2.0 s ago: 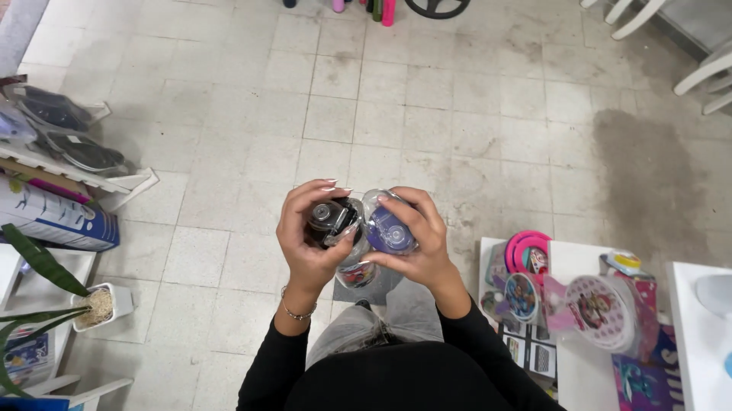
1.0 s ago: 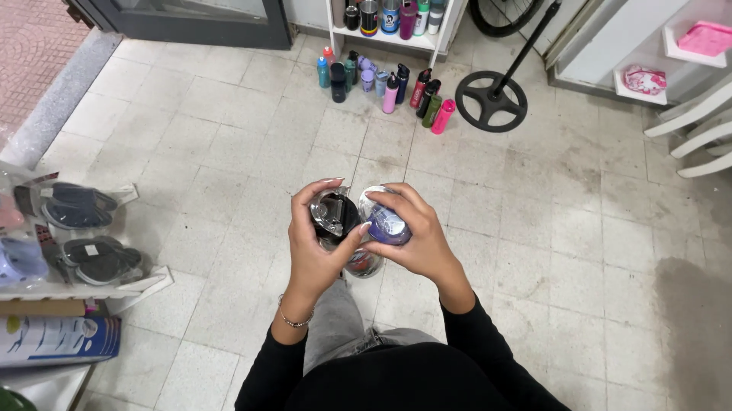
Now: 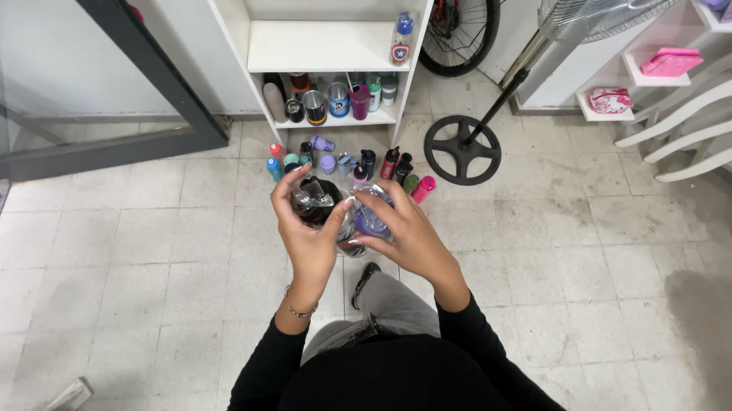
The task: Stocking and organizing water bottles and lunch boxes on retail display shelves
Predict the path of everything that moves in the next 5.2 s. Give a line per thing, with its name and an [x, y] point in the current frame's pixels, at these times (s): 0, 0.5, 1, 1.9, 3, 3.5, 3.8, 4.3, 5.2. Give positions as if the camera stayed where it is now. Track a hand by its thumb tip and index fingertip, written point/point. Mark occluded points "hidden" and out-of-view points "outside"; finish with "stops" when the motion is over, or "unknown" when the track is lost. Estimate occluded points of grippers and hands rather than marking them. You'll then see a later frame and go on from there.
clear water bottle with black lid: [329, 217] [351, 69] [359, 8] [361, 36] [398, 11] stops
clear water bottle with purple lid: [372, 218] [388, 28] outside [376, 38] [402, 59] [387, 49] [370, 38] [376, 3] [393, 2]
left hand: [349, 198]/[295, 171] [368, 76]/[340, 24] [370, 14]/outside [371, 33]/[356, 8] [387, 39]/[387, 17] [371, 22]/[372, 11] [381, 59]/[366, 25] [386, 20]/outside [381, 36]/[387, 16]
right hand: [356, 241]/[354, 196] [372, 109]/[379, 48] [380, 47]/[397, 10] [365, 56]/[395, 35] [388, 76]/[414, 68] [379, 70]/[403, 55] [371, 63]/[386, 46] [383, 68]/[391, 59] [382, 74]/[398, 57]

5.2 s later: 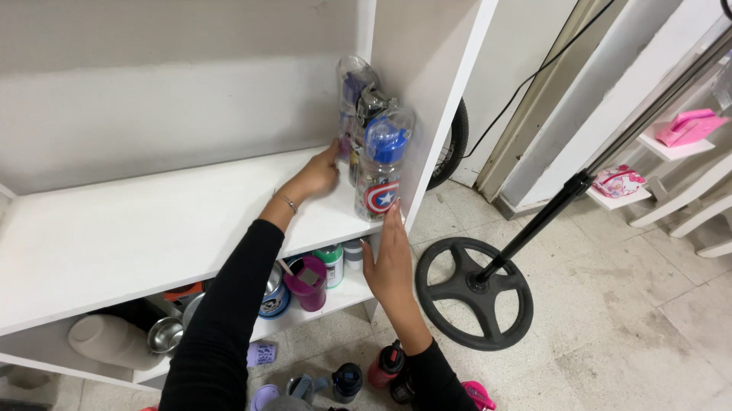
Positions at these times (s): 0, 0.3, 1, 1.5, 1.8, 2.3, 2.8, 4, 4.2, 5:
clear water bottle with purple lid: [351, 112] [385, 75] [385, 75] [385, 75] [385, 75] hidden hidden hidden hidden hidden
left hand: [337, 170]/[339, 138] [356, 198]/[344, 155] unknown
right hand: [364, 242]/[391, 206] [384, 247]/[409, 206] unknown

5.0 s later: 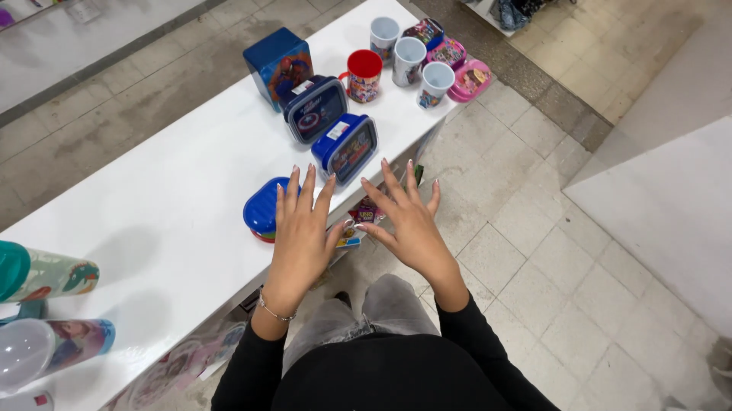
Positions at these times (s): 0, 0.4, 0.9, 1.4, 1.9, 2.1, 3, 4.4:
navy Captain America lunch box: [316, 110] [316, 110] [313, 114] [372, 183] outside outside outside hidden
blue Paw Patrol lunch box: [347, 148] [347, 148] [365, 136] [333, 82] outside outside outside hidden
left hand: [345, 225]/[333, 181] [313, 120]/[292, 84] [320, 124]/[304, 121] [360, 178]/[304, 178] outside outside outside unknown
right hand: [356, 227]/[362, 182] [362, 143]/[349, 110] [378, 119]/[380, 103] [340, 57]/[358, 40] outside outside outside unknown

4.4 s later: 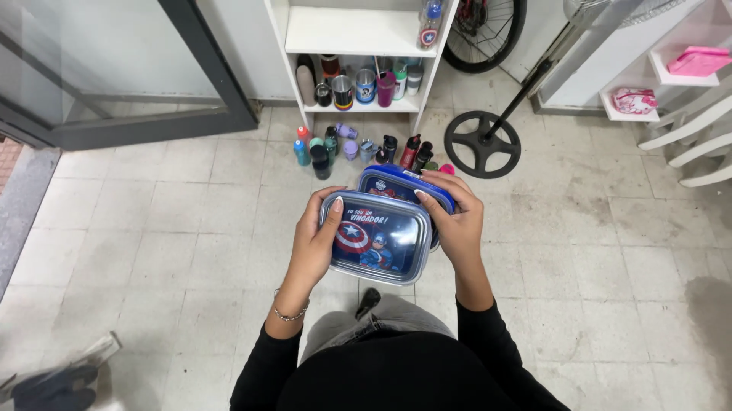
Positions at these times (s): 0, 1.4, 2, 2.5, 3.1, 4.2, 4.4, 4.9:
navy Captain America lunch box: [375, 237] [391, 22] [392, 32] [389, 30] stops
blue Paw Patrol lunch box: [405, 192] [419, 60] [414, 74] [409, 69] [395, 34] [392, 5] [397, 7] [397, 9]
left hand: [342, 205]/[347, 192] [379, 19]/[378, 11] [387, 30]/[380, 14] [383, 33]/[373, 19] [386, 32]/[383, 12] outside [389, 3]/outside [387, 9]/outside
right hand: [416, 193]/[421, 177] [423, 59]/[428, 53] [422, 72]/[427, 68] [418, 65]/[422, 61] [401, 45]/[418, 30] [394, 25]/[395, 12] [398, 25]/[395, 14] [391, 46]/[389, 15]

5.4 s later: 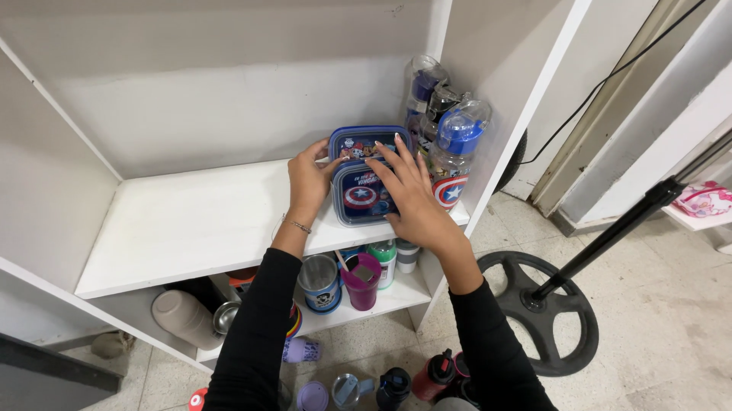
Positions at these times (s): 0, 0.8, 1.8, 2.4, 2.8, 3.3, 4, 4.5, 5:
right hand: [389, 219]/[366, 163] [370, 221]/[366, 163] [374, 232]/[368, 163] [359, 237]/[366, 166] [353, 237]/[362, 167] [356, 239]/[363, 168] [357, 237]/[362, 175] [356, 235]/[365, 178] [355, 231]/[377, 181]

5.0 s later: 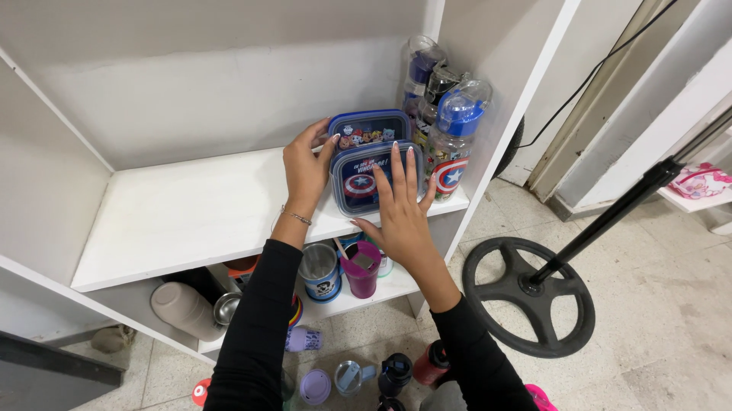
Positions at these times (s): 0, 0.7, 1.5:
right hand: [352, 220]/[372, 168] [360, 217]/[362, 150] [363, 214]/[370, 148]

